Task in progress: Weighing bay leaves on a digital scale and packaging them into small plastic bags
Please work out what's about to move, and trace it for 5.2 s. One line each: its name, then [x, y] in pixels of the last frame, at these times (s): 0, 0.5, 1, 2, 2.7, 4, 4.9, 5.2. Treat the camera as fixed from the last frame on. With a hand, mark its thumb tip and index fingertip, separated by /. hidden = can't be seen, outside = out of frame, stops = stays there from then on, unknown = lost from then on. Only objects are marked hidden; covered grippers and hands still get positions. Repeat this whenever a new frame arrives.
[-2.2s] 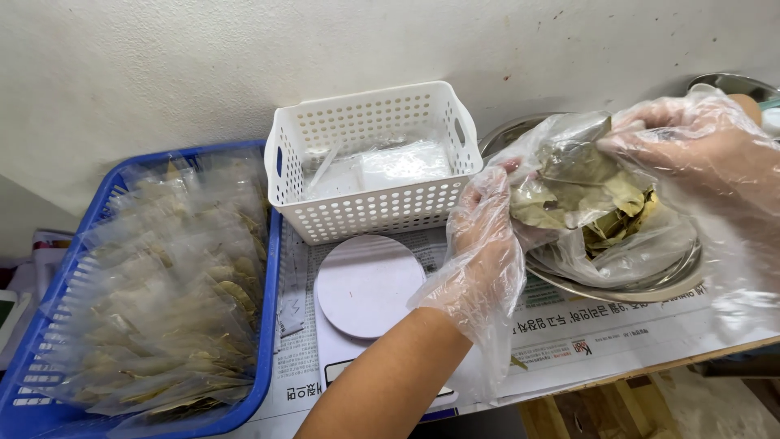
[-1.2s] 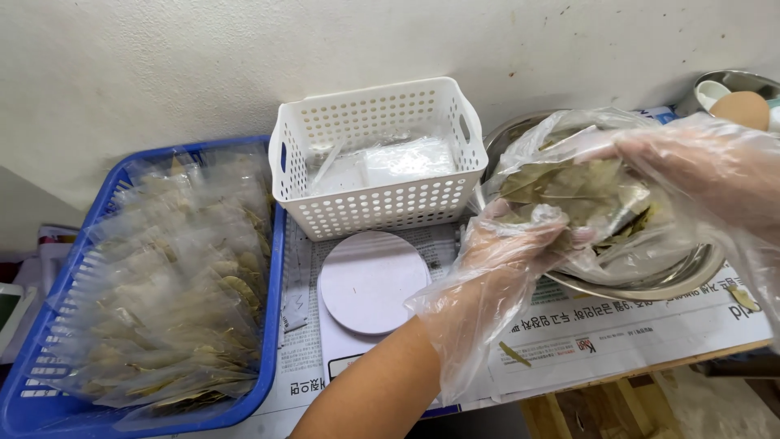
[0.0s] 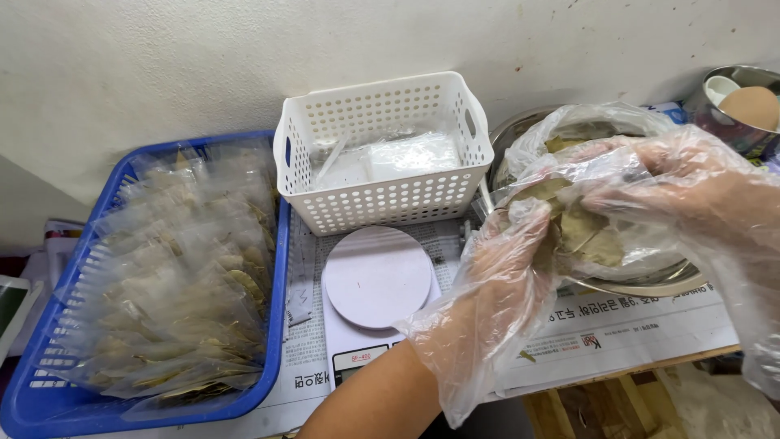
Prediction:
small clear plastic bag of bay leaves: [573, 223] [567, 234] [573, 219] [582, 224] [513, 205] [559, 216] [573, 207] [587, 209]
bunch of dried bay leaves: hidden hidden hidden hidden hidden [666, 82] [621, 143] [605, 162]
left hand: [540, 208]/[539, 180] [553, 225]/[547, 207] [563, 237]/[559, 229] [521, 248]/[537, 200] [500, 218]/[485, 198] [541, 221]/[530, 198] [549, 210]/[542, 182] [560, 218]/[561, 187]
right hand: [644, 169]/[591, 165] [605, 229]/[588, 223] [638, 235]/[620, 233] [641, 186]/[627, 199] [588, 186]/[585, 172] [694, 74]/[681, 76] [689, 109]/[658, 139] [615, 161]/[625, 164]

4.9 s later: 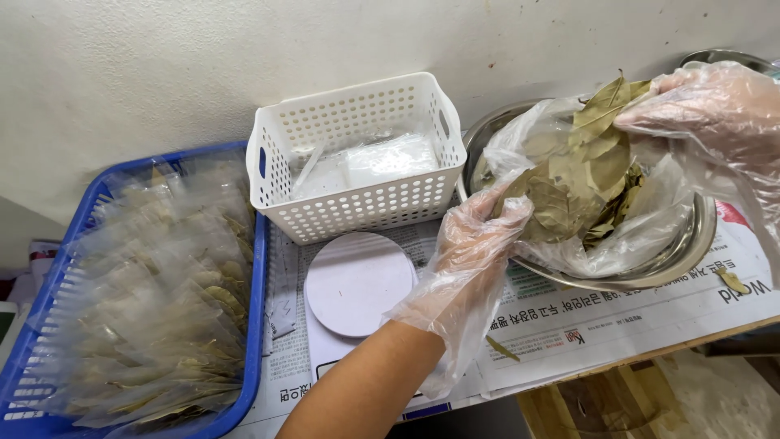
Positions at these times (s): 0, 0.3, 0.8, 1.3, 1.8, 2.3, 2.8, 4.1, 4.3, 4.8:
small clear plastic bag of bay leaves: [555, 195] [569, 197] [565, 192] [570, 195] [524, 179] [412, 239] [368, 268] [365, 276] [373, 276] [324, 335]
bunch of dried bay leaves: [604, 128] [585, 148] [587, 147] [563, 165] hidden hidden hidden hidden hidden hidden
left hand: [530, 200]/[523, 172] [542, 208]/[542, 176] [542, 198]/[542, 169] [554, 215]/[559, 192] [504, 207]/[500, 180] [296, 326]/[292, 297] [332, 324]/[335, 302] [362, 317]/[342, 267] [366, 314]/[355, 270] [335, 339]/[257, 304]
right hand: [670, 90]/[641, 122] [594, 147]/[605, 149] [622, 114]/[622, 118] [570, 125]/[589, 125] [601, 116]/[576, 89] [430, 210]/[437, 202] [388, 225]/[392, 205] [361, 250]/[380, 241] [383, 247]/[390, 246] [356, 292]/[335, 278]

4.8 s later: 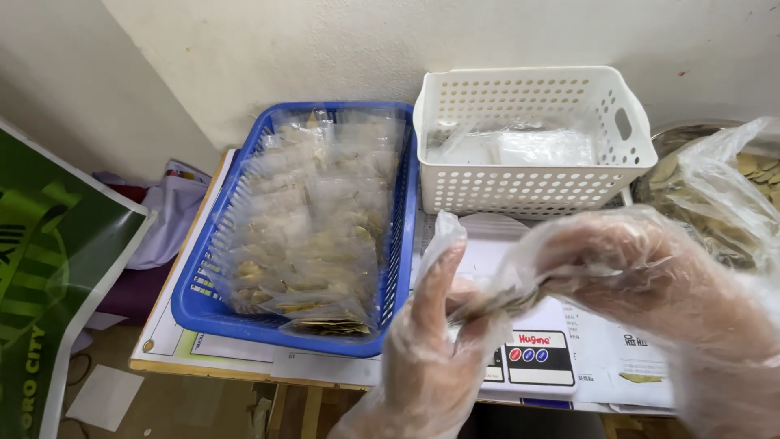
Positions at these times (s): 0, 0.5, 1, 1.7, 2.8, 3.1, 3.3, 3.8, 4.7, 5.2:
small clear plastic bag of bay leaves: [500, 296] [321, 75] [298, 90] hidden hidden hidden hidden hidden hidden hidden
small clear plastic bag: hidden hidden hidden hidden hidden hidden hidden hidden [695, 134] [697, 170]
left hand: [514, 302]/[454, 249] [262, 152]/[289, 152] [260, 235]/[276, 177] [256, 160]/[273, 159] [372, 88]/[393, 85] [505, 108]/[507, 116] [524, 135]/[524, 128] [508, 123]/[493, 136] [659, 146]/[611, 69] [615, 134]/[631, 158]
right hand: [546, 262]/[530, 244] [368, 60]/[350, 69] [334, 71]/[318, 75] [296, 129]/[306, 141] unknown

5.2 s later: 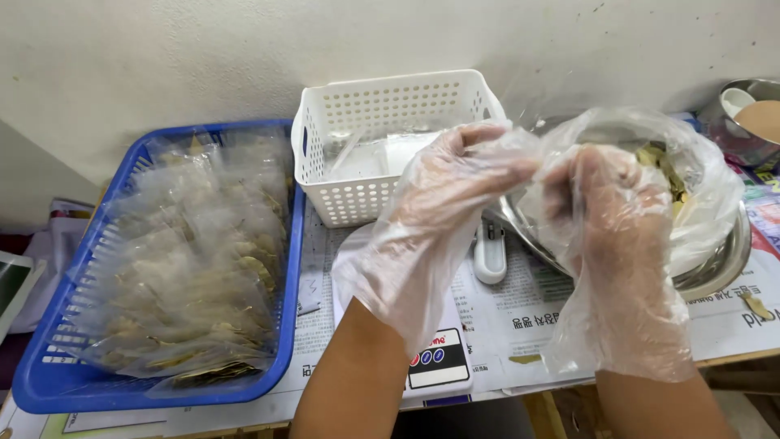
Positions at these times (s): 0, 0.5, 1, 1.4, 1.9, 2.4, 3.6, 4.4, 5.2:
small clear plastic bag: [542, 165] [531, 209] [577, 206] [582, 224] [561, 184] [563, 169] [521, 209] [532, 207] [548, 206]
left hand: [478, 134]/[498, 155] [516, 223]/[503, 231] [560, 205]/[529, 161] [563, 208]/[558, 214] [508, 167]/[519, 178] [492, 165]/[512, 164] [472, 201]/[478, 208] [479, 202]/[490, 206] [510, 198]/[512, 206]
right hand: [588, 150]/[555, 189] [554, 205]/[576, 212] [608, 149]/[633, 208] [612, 192]/[625, 204] [624, 202]/[616, 198] [593, 233]/[573, 215] [555, 196]/[568, 197] [593, 184]/[618, 168] [640, 185]/[643, 174]

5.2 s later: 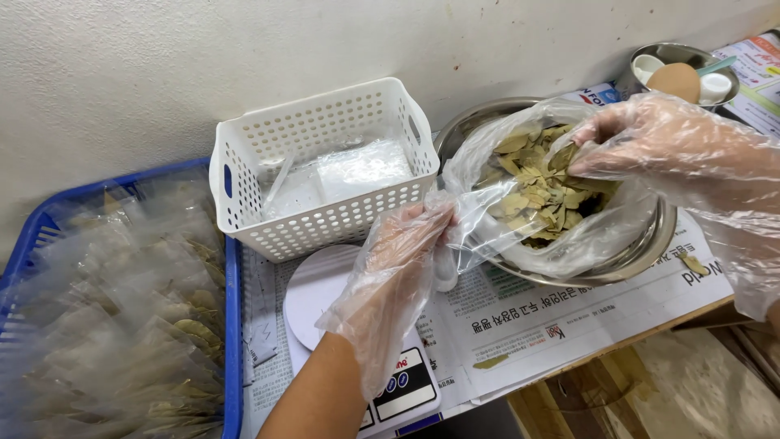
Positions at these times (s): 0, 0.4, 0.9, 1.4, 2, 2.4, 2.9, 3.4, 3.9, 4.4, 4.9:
small clear plastic bag: [485, 210] [494, 199] [500, 193] [497, 189] [502, 184] [504, 178] [503, 175] [506, 177] [512, 177] [514, 188] [511, 186]
small bunch of dried bay leaves: [565, 159] [578, 176] [551, 163] [547, 162] [561, 148] [543, 122] [546, 120] [542, 144] [530, 145] [536, 144] [539, 158]
left hand: [448, 207]/[450, 216] [453, 197]/[462, 208] [459, 194]/[470, 207] [458, 193]/[465, 197] [458, 188]/[464, 192] [465, 182]/[471, 191] [460, 177]/[467, 190] [463, 177]/[469, 192] [476, 184]/[482, 193] [474, 179]/[476, 194] [466, 178]/[475, 175]
right hand: [572, 170]/[573, 158] [565, 176]/[587, 143] [549, 162]/[565, 132] [560, 170]/[558, 150] [569, 152]/[572, 138] [546, 125]/[555, 113] [560, 119]/[562, 113] [554, 141]/[556, 128] [546, 146]/[547, 127] [554, 144]/[549, 146] [554, 147]/[555, 157]

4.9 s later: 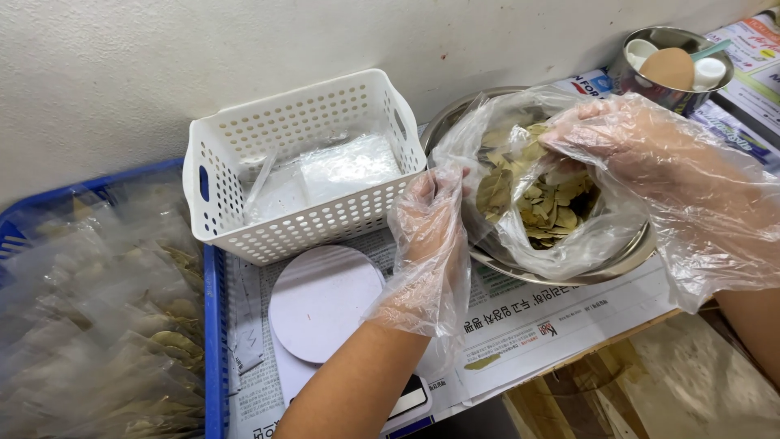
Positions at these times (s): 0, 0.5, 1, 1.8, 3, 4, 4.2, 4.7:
small clear plastic bag: [502, 180] [509, 184] [487, 171] [502, 184] [509, 183] [452, 187] [444, 187] [466, 184]
small bunch of dried bay leaves: [531, 149] hidden hidden [605, 78] [541, 132] hidden hidden hidden
left hand: [454, 172]/[465, 169] [463, 174]/[480, 177] [411, 176]/[448, 157] [427, 180]/[463, 170] [430, 171]/[464, 166] [419, 181]/[438, 174] [396, 182]/[435, 172] [438, 172]/[445, 171]
right hand: [547, 137]/[548, 148] [543, 113]/[537, 156] [560, 94]/[545, 87] [614, 89]/[589, 94] [563, 124]/[574, 124] [552, 111]/[548, 116] [522, 174]/[524, 163] [567, 116]/[573, 123]

